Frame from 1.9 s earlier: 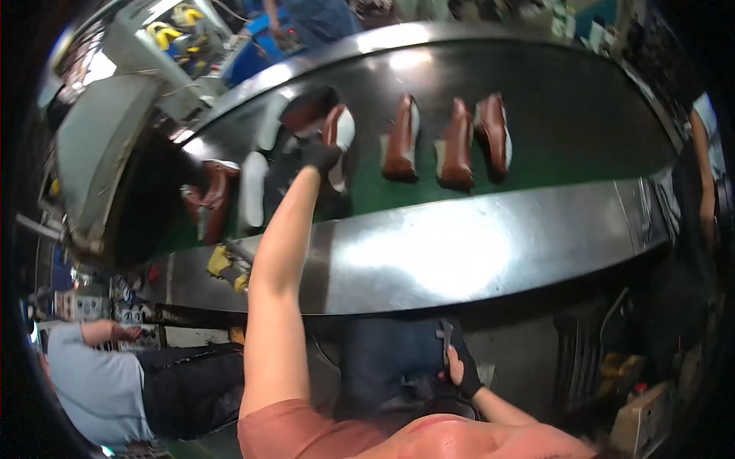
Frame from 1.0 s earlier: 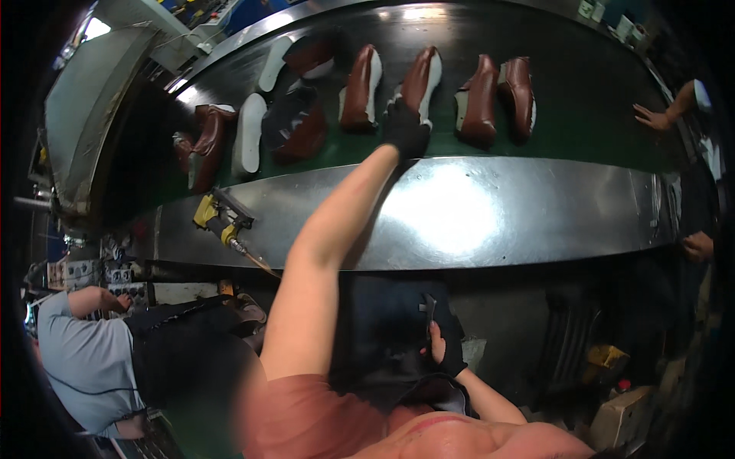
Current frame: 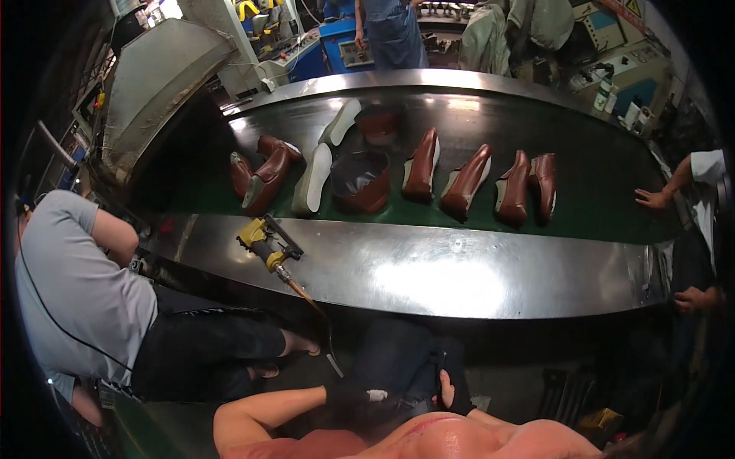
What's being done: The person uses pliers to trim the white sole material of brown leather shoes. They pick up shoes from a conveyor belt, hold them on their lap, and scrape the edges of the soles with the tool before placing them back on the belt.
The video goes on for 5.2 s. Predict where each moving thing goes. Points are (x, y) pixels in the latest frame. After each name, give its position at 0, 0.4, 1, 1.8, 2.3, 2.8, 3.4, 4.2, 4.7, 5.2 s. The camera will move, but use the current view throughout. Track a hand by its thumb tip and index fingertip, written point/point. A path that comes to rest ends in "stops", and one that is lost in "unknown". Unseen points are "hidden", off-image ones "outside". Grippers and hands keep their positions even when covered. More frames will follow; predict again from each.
metal lasting pliers: (441, 365) (439, 371) (434, 371) (486, 282) (476, 285) stops
brown leather shoe: (266, 181) (266, 181) (266, 181) (266, 181) (266, 181) (266, 181) hidden hidden (280, 172) (308, 174)
left hand: (379, 397)/(383, 397) (381, 394)/(384, 398) (384, 390)/(380, 399) (387, 388)/(381, 401) (388, 389)/(395, 388) (382, 389)/(384, 393) (389, 378)/(385, 388) (376, 377)/(376, 385) (302, 185)/(281, 174) (307, 199)/(295, 170)
right hand: (443, 372)/(437, 380) (442, 379)/(443, 376) (436, 374)/(434, 377) (492, 291)/(504, 288) (438, 383)/(444, 365) (432, 370)/(431, 355) (432, 370)/(435, 354) (426, 342)/(439, 335) (421, 338)/(427, 338) (424, 333)/(431, 333)

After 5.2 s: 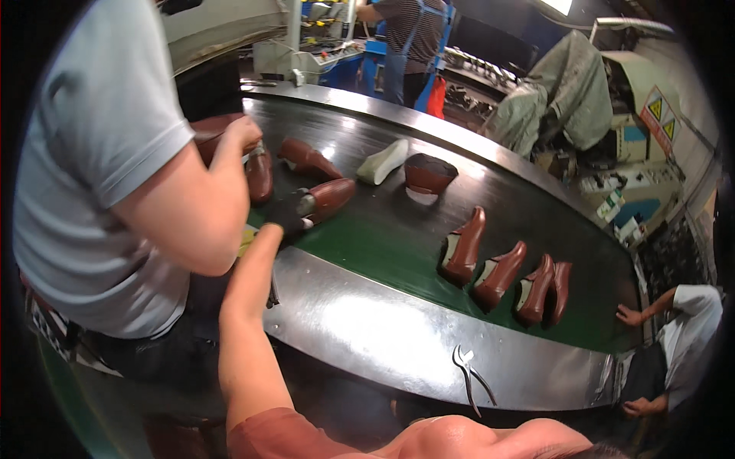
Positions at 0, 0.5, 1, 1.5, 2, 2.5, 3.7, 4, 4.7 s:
metal lasting pliers: (469, 372) (469, 372) (469, 372) (469, 372) (468, 362) outside outside outside (427, 452)
brown leather shoe: (323, 202) (350, 225) (373, 235) (346, 455) (388, 458) (387, 453) outside outside (391, 451)
left hand: (308, 226)/(305, 188) (325, 216)/(318, 207) (359, 249)/(360, 236) (330, 430)/(334, 413) (389, 410)/(404, 415) (383, 412)/(401, 413) outside outside/(377, 458) (385, 458)/(376, 433)
right hand: (389, 395)/(394, 395) (378, 388)/(383, 388) (383, 391)/(387, 389) (417, 453)/(424, 444) (467, 380)/(480, 376) outside outside outside (435, 454)/outside

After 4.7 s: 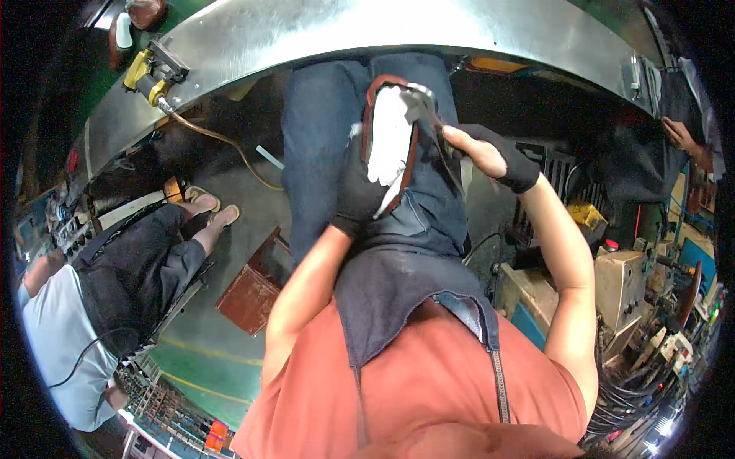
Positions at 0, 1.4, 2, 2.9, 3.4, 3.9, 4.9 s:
metal lasting pliers: (431, 120) (435, 168) (424, 155) (458, 147) (451, 177) (423, 173) (425, 168)
brown leather shoe: (389, 143) (394, 126) (400, 131) (379, 158) (395, 140) (388, 125) (385, 135)
left hand: (393, 161)/(364, 129) (394, 181)/(387, 157) (392, 165)/(383, 160) (351, 207)/(336, 171) (383, 168)/(371, 144) (386, 163)/(369, 132) (356, 130)/(377, 124)
right hand: (447, 126)/(437, 148) (447, 178)/(449, 191) (443, 169)/(458, 182) (467, 172)/(463, 185) (465, 194)/(472, 201) (435, 181)/(450, 173) (439, 177)/(441, 177)

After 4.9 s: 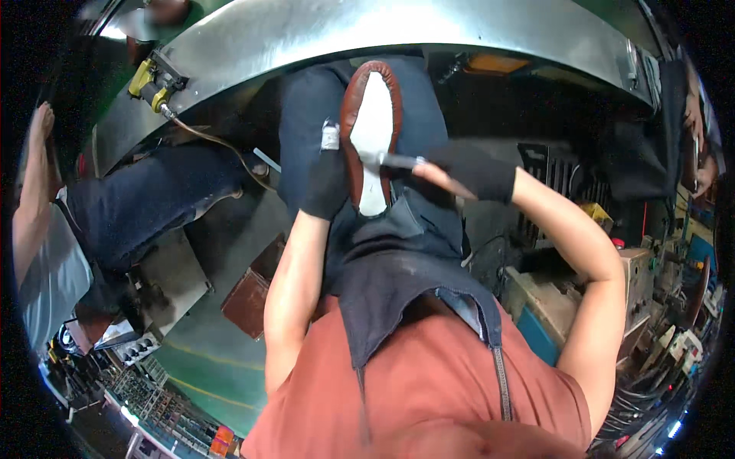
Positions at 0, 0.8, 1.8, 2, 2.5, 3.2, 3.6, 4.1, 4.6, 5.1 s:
metal lasting pliers: (403, 163) (410, 153) (420, 137) (416, 114) (405, 120) (391, 121) (389, 121) (387, 120) (385, 120) (390, 110)
brown leather shoe: (372, 135) (372, 139) outside outside stops
brown leather shoe: hidden hidden outside outside outside outside outside outside outside (276, 120)
left hand: (337, 130)/(360, 125) (356, 122)/(367, 113) outside outside outside outside outside outside outside (301, 141)/(293, 117)
right hand: (419, 172)/(425, 173) (428, 167)/(440, 167) (420, 144)/(414, 159) (418, 114)/(414, 151) (407, 130)/(405, 153) (399, 126)/(400, 135) (399, 108)/(398, 121) (395, 101)/(391, 118) (391, 128)/(389, 148) (395, 126)/(391, 150)

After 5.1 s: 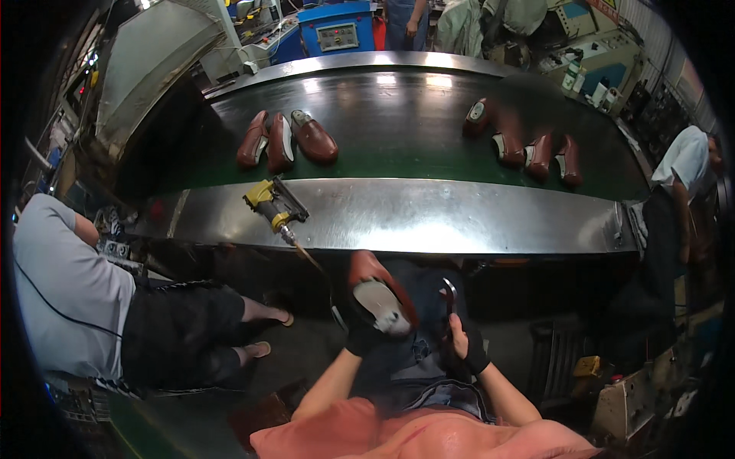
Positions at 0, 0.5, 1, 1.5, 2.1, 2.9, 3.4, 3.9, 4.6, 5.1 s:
metal lasting pliers: (450, 303) (443, 299) (425, 331) (427, 374) (444, 349) (465, 315) (475, 333) (457, 337) (462, 320) (484, 337)
brown leather shoe: (381, 294) (416, 334) (432, 312) (442, 323) (434, 339) (443, 325) (457, 312) (443, 323) (440, 320) (423, 328)
left hand: (381, 312)/(375, 292) (425, 311)/(429, 299) (415, 279)/(432, 288) (415, 318)/(429, 315) (411, 342)/(426, 333) (441, 338)/(423, 313) (450, 313)/(437, 291) (434, 358)/(421, 330) (441, 350)/(426, 329) (426, 308)/(408, 282)
right hand: (453, 314)/(445, 331) (450, 314)/(447, 332) (441, 330)/(419, 348) (428, 383)/(420, 364) (437, 420)/(434, 404) (470, 322)/(472, 329) (482, 329)/(492, 349) (465, 345)/(464, 350) (467, 331)/(475, 341) (490, 347)/(483, 364)

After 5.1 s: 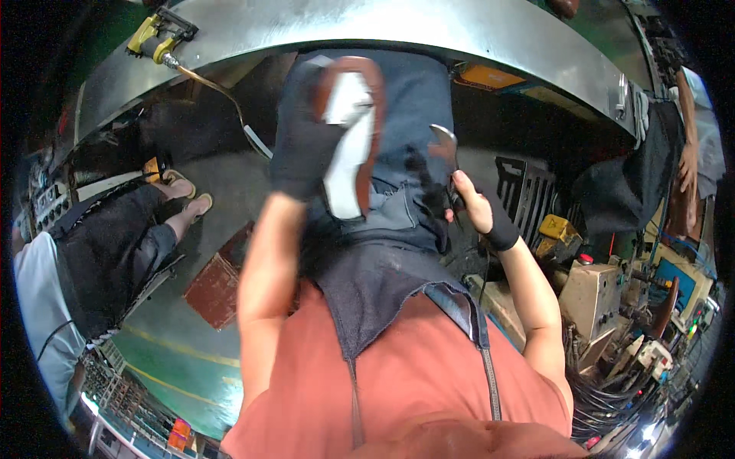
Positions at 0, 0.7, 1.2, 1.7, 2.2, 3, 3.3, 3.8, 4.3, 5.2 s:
metal lasting pliers: (448, 160) (406, 173) (411, 154) (430, 149) (433, 138) (435, 157) (432, 171) (410, 120) (400, 114) (431, 106)
brown leather shoe: (350, 138) (389, 127) (377, 133) (390, 133) (385, 136) (378, 138) (391, 123) outside stops
brown leather shoe: hidden outside outside outside outside outside outside outside outside (325, 77)
left hand: (359, 108)/(329, 70) (378, 157)/(356, 124) (350, 109)/(378, 109) (393, 134)/(382, 115) (397, 134)/(389, 116) (382, 176)/(359, 130) (365, 150)/(356, 125) outside outside (298, 92)/(314, 82)
right hand: (456, 175)/(445, 197) (419, 172)/(435, 185) (425, 165)/(422, 172) (441, 165)/(455, 171) (449, 159)/(451, 174) (442, 167)/(430, 187) (440, 179)/(421, 189) (416, 119)/(405, 149) (407, 116)/(392, 140) (437, 121)/(415, 139)

